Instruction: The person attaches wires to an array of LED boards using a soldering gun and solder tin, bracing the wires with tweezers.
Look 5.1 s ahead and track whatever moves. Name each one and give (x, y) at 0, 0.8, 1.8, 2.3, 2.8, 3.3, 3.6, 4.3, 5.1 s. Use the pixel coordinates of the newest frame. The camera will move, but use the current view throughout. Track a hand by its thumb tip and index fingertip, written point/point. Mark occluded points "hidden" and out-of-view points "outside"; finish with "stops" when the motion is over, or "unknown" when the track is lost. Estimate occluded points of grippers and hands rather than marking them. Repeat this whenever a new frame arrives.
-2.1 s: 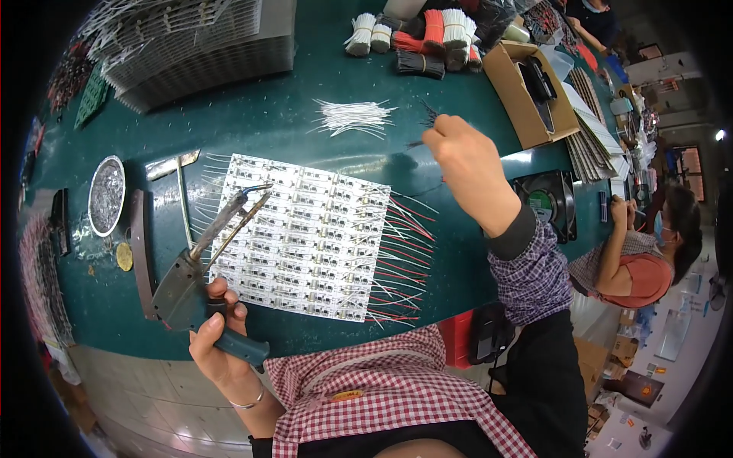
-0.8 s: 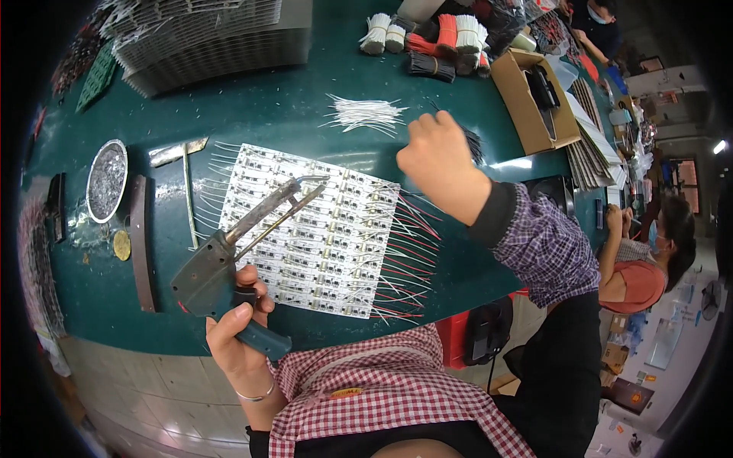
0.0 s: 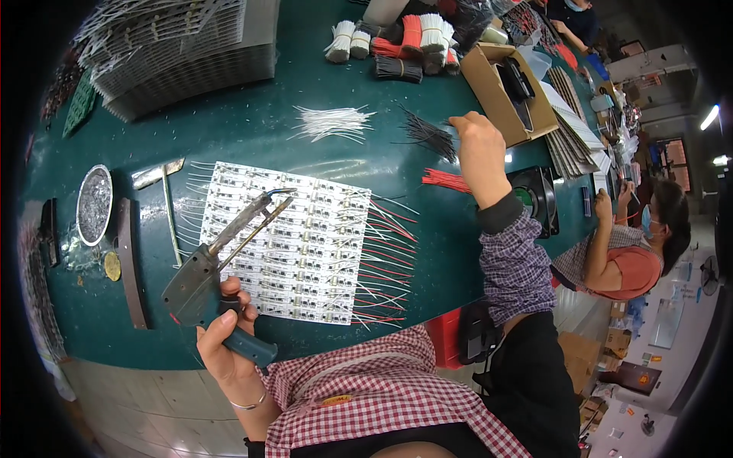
green soldering gun: (196, 284) (212, 273) (281, 270) (282, 271) (270, 280) (271, 279) (280, 278) (276, 279) (272, 286)
small bunch of black wires: (408, 143) (351, 184) (353, 193) (353, 194) (353, 193) (346, 199) (348, 199) (350, 197) (341, 200)
left hand: (229, 315)/(214, 274) (235, 301)/(224, 261) (301, 297)/(285, 277) (301, 294)/(291, 290) (287, 308)/(271, 280) (296, 304)/(285, 296) (298, 305)/(284, 288) (299, 305)/(288, 295) (294, 313)/(275, 287)
right hand: (462, 134)/(456, 126) (373, 187)/(357, 181) (362, 210)/(350, 191) (361, 210)/(348, 190) (359, 210)/(349, 192) (364, 209)/(352, 192) (362, 201)/(354, 192) (364, 198)/(360, 191) (354, 207)/(347, 197)

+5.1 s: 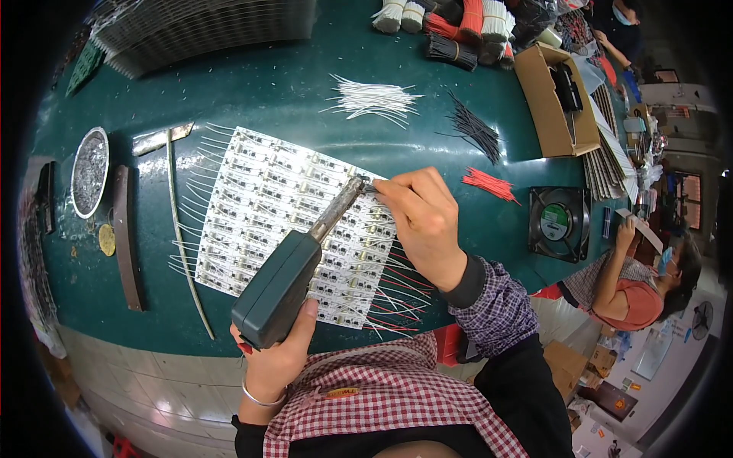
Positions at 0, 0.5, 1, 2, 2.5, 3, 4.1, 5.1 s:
green soldering gun: (285, 276) (271, 277) (291, 281) (300, 278) (297, 280) (287, 283) (291, 292) (285, 297)
small bunch of black wires: (374, 189) (377, 190) (378, 198) (384, 198) (386, 198) (384, 199) (374, 211) (373, 211)
left hand: (307, 307)/(289, 278) (296, 306)/(279, 280) (312, 311)/(297, 292) (318, 309)/(307, 299) (318, 312)/(306, 303) (314, 316)/(305, 305) (313, 326)/(304, 315) (308, 327)/(300, 318)
right hand: (387, 198)/(383, 186) (390, 195)/(386, 188) (396, 216)/(387, 199) (397, 215)/(385, 195) (396, 216)/(385, 196) (400, 217)/(388, 196) (390, 218)/(382, 212) (394, 223)/(381, 211)

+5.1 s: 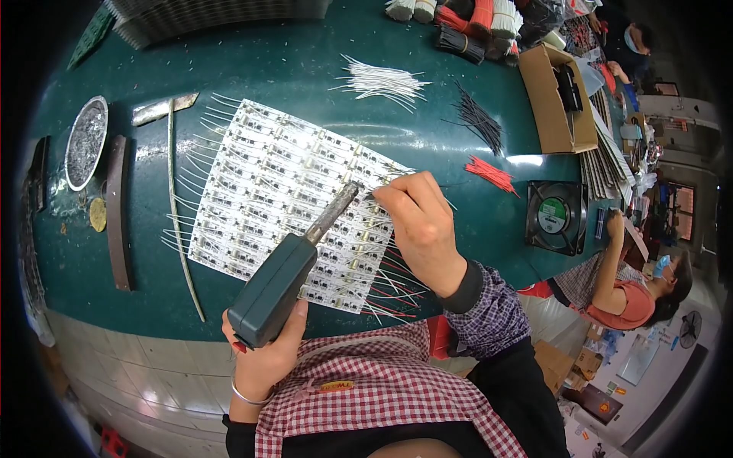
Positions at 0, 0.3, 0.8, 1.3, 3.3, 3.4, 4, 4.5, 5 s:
green soldering gun: (281, 278) (290, 274) (210, 293) (119, 313) (272, 297) (273, 298) (281, 303) stops
small bunch of black wires: (376, 192) (374, 193) (377, 191) (379, 200) (369, 211) stops
left hand: (304, 310)/(296, 301) (307, 309)/(295, 295) (242, 306)/(211, 286) (163, 327)/(135, 298) (295, 322)/(283, 311) (296, 322)/(283, 311) (297, 324)/(286, 311) (295, 326)/(288, 314) (298, 331)/(286, 318)
right hand: (396, 206)/(384, 193) (397, 208)/(384, 192) (394, 203)/(385, 193) (398, 215)/(388, 201) (382, 224)/(376, 217) (381, 225)/(375, 217) (386, 234)/(374, 221) (383, 229)/(370, 220) (384, 228)/(372, 219)

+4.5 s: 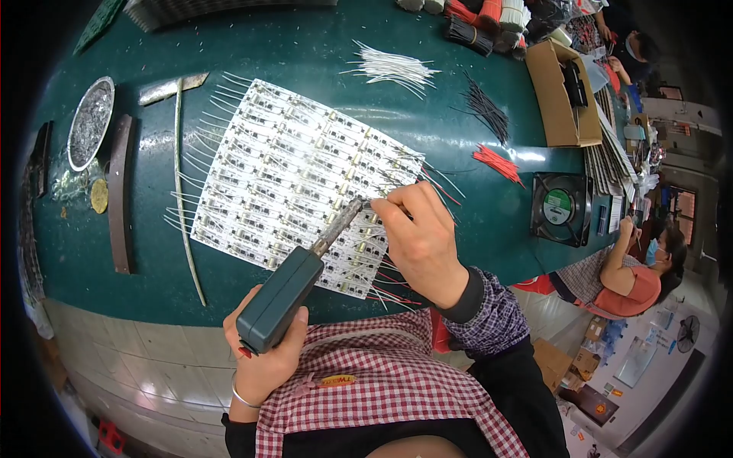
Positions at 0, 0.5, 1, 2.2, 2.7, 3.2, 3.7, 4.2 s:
green soldering gun: (286, 289) (281, 291) (269, 293) (285, 300) (269, 305) (274, 309) stops
small bunch of black wires: (378, 200) (376, 200) (401, 232) (371, 212) (370, 213) (362, 224) stops
left hand: (299, 311)/(292, 299) (301, 317)/(289, 304) (294, 317)/(283, 308) (294, 320)/(289, 313) (288, 326)/(277, 313) (289, 330)/(278, 317) stops
right hand: (391, 214)/(379, 203) (392, 213)/(381, 203) (422, 255)/(407, 233) (389, 227)/(375, 216) (387, 224)/(376, 215) (379, 234)/(370, 228) stops

